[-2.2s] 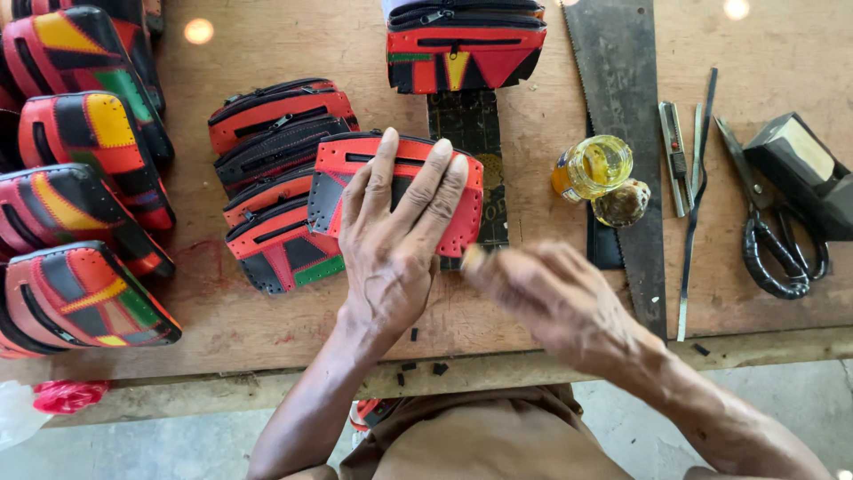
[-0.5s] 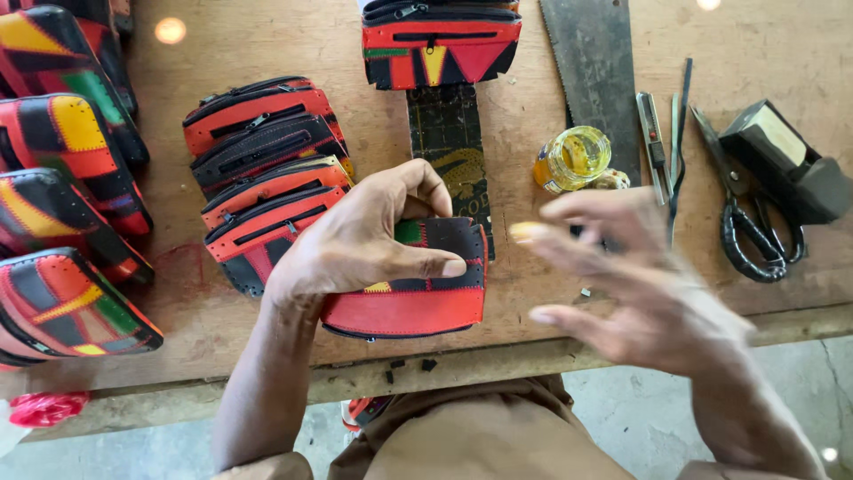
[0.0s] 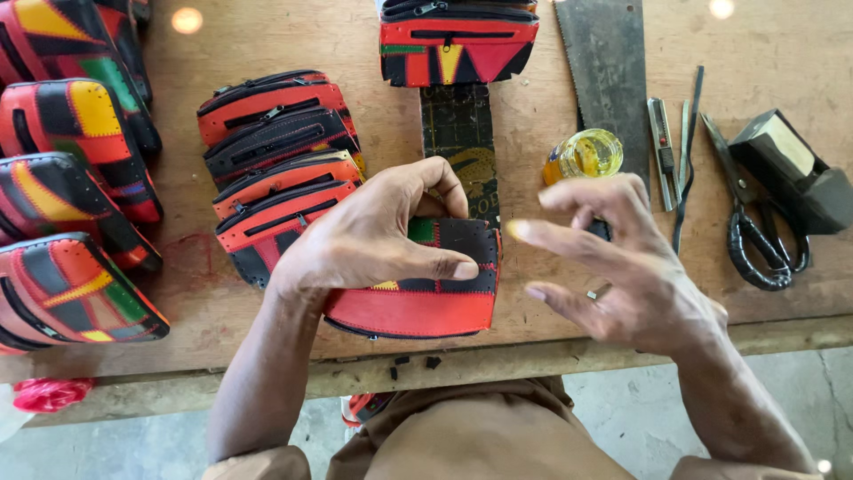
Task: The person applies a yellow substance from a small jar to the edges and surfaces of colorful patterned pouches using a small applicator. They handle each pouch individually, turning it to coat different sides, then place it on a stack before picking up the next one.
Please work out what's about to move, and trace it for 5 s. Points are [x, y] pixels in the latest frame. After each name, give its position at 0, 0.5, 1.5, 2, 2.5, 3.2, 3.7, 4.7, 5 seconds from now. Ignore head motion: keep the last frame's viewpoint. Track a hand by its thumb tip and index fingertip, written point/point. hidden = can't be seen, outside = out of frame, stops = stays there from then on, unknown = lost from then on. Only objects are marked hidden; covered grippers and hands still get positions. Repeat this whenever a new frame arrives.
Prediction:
red patchwork leather zip pouch: [414, 276] [412, 274] [399, 256] [408, 269] [436, 245] [438, 272] [430, 252] [443, 237] [455, 237]
left hand: [472, 273]/[458, 221] [473, 264]/[453, 215] [459, 240]/[441, 197] [469, 263]/[452, 214] [430, 254]/[434, 200] [441, 229]/[445, 209] [432, 235]/[417, 207] [446, 235]/[424, 223] [441, 255]/[444, 229]
right hand: [528, 298]/[520, 247] [527, 277]/[499, 242] [520, 273]/[482, 251] [539, 224]/[511, 194] [609, 214]/[616, 168] [489, 330]/[528, 196] [489, 294]/[522, 176] [514, 297]/[518, 190] [574, 330]/[508, 190]

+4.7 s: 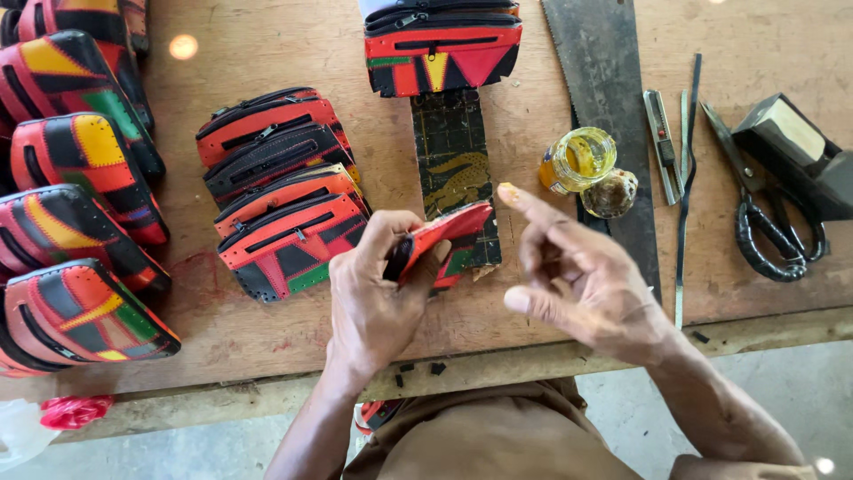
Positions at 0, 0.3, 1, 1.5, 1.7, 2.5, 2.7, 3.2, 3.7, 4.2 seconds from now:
red patchwork leather zip pouch: [440, 247] [450, 247] [427, 266] [455, 249] [461, 261] [474, 256] [475, 259] [464, 246] [456, 232] [463, 239]
left hand: [443, 244]/[420, 233] [438, 264]/[437, 240] [415, 253]/[364, 186] [451, 262]/[444, 221] [451, 272]/[463, 218] [472, 256]/[488, 206] [474, 259]/[490, 209] [463, 258]/[475, 196] [455, 248]/[459, 183] [457, 263]/[465, 197]
right hand: [512, 303]/[512, 196] [567, 337]/[501, 197] [621, 234]/[631, 157] [611, 208]/[603, 160] [623, 217]/[615, 141] [555, 318]/[547, 180] [547, 312]/[542, 176] [506, 324]/[486, 241] [510, 294]/[488, 261] [502, 251]/[504, 168]

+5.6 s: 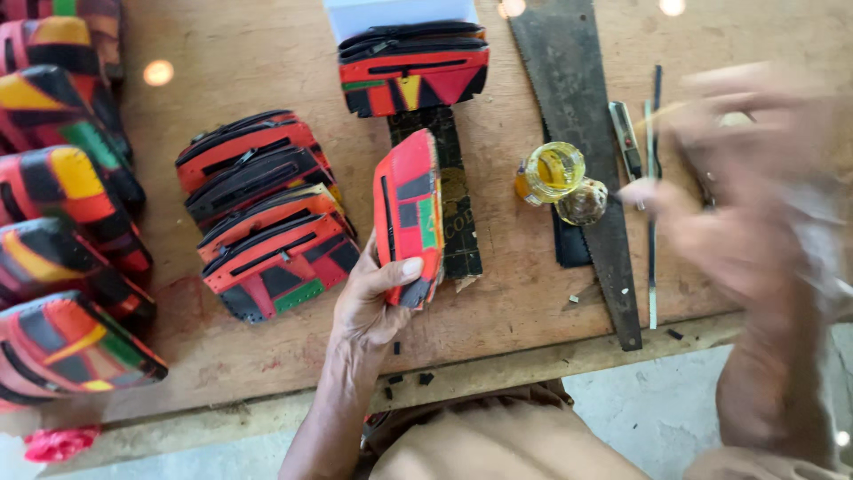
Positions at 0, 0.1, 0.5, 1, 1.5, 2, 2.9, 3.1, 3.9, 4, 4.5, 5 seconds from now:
red patchwork leather zip pouch: [408, 216] [410, 219] [412, 218] [408, 216] [409, 218] [416, 231] [418, 258] [420, 257] [413, 243] [414, 242] [401, 229] [397, 220]
left hand: [415, 265]/[414, 218] [417, 265]/[419, 219] [417, 265]/[415, 211] [418, 262]/[408, 209] [414, 259]/[407, 208] [406, 273]/[417, 217] [415, 290]/[401, 207] [412, 290]/[398, 204] [412, 280]/[394, 202] [414, 280]/[397, 203] [404, 267]/[383, 191] [401, 260]/[375, 185]
right hand: [620, 203]/[656, 151] [635, 219]/[689, 150] [463, 346]/[439, 250] [463, 321]/[450, 255] [472, 312]/[444, 298] [469, 287]/[430, 272] [528, 231]/[489, 214] [534, 215]/[500, 198] [506, 296]/[464, 282] [503, 282]/[477, 237] [496, 311]/[438, 280] [484, 295]/[460, 262]

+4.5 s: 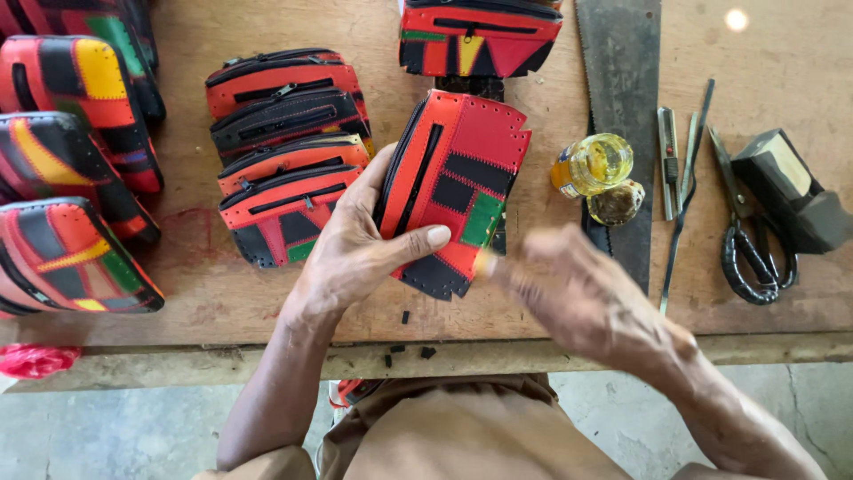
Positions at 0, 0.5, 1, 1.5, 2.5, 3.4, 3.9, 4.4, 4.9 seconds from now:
red patchwork leather zip pouch: [453, 192] [449, 182] [446, 179] [415, 157] [460, 258] [453, 257] [446, 243] [446, 239] [442, 222]
left hand: [453, 232]/[437, 149] [448, 225]/[429, 142] [449, 217]/[423, 132] [401, 196]/[388, 140] [457, 316]/[464, 263] [451, 316]/[456, 262] [446, 295]/[450, 245] [442, 293]/[449, 243] [443, 267]/[449, 222]
right hand: [522, 296]/[474, 253] [519, 276]/[505, 238] [543, 277]/[487, 253] [610, 242]/[624, 182] [625, 291]/[657, 215] [554, 311]/[561, 183] [533, 372]/[503, 289] [524, 319]/[517, 225] [516, 332]/[494, 264]

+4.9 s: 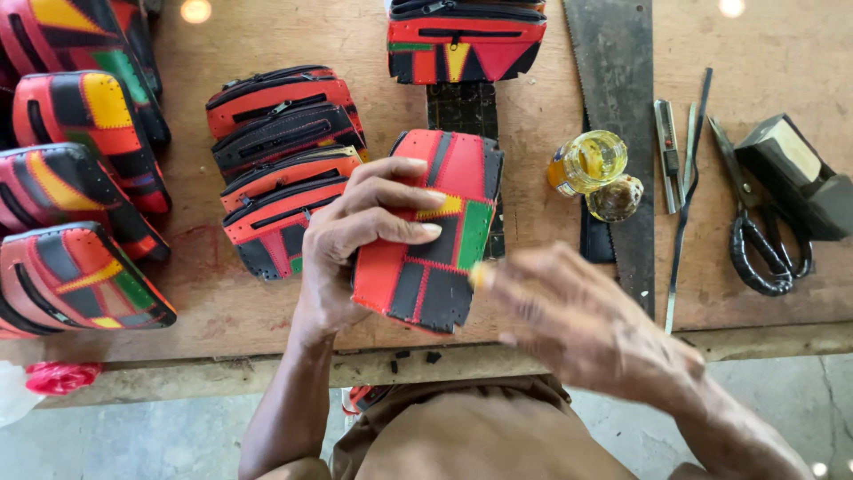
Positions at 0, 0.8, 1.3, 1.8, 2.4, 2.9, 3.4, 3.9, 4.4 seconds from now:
red patchwork leather zip pouch: [429, 229] [419, 212] [410, 214] [424, 198] [438, 192] [427, 191] [433, 187] [426, 177] [417, 177]
left hand: [432, 274]/[435, 229] [432, 259]/[425, 210] [418, 243]/[410, 209] [406, 218]/[420, 196] [428, 213]/[435, 180] [435, 207]/[432, 167] [440, 202]/[438, 167] [435, 183]/[430, 157] [427, 177]/[424, 148]
right hand: [512, 335]/[483, 269] [496, 319]/[486, 244] [546, 307]/[558, 233] [592, 231]/[602, 177] [706, 183]/[765, 124] [514, 301]/[531, 183] [507, 279]/[505, 217] [504, 267]/[480, 221] [510, 253]/[460, 229]

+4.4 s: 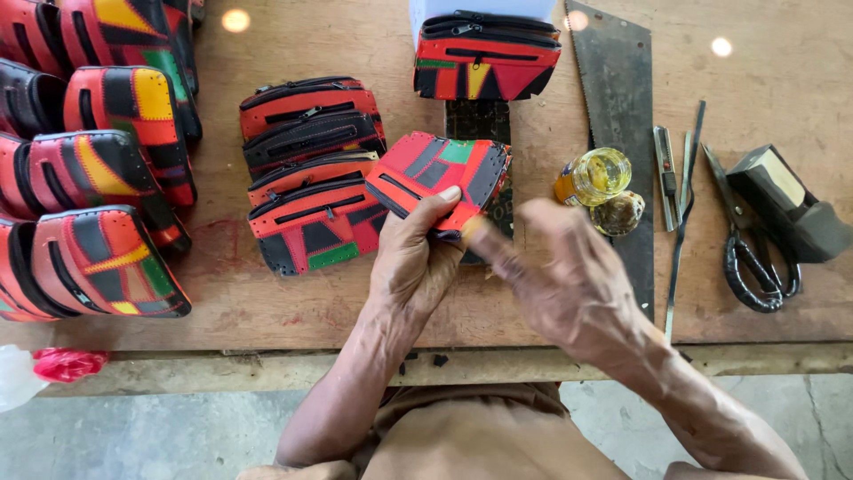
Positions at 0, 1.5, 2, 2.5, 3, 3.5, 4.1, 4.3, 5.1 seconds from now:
red patchwork leather zip pouch: [437, 184] [421, 172] [421, 171] [419, 163] [417, 162] [417, 160] [423, 156] [436, 171] [390, 236]
left hand: [448, 184]/[444, 158] [449, 206]/[431, 175] [451, 203]/[438, 178] [450, 198]/[435, 173] [447, 198]/[434, 175] [449, 197]/[436, 177] [430, 192]/[425, 172] [433, 196]/[439, 181] [415, 176]/[406, 207]
right hand: [521, 259]/[479, 231] [547, 235]/[539, 195] [531, 243]/[532, 196] [540, 254]/[511, 223] [548, 265]/[507, 229] [540, 257]/[499, 228] [619, 229]/[623, 192] [620, 233]/[628, 190] [501, 344]/[496, 247]

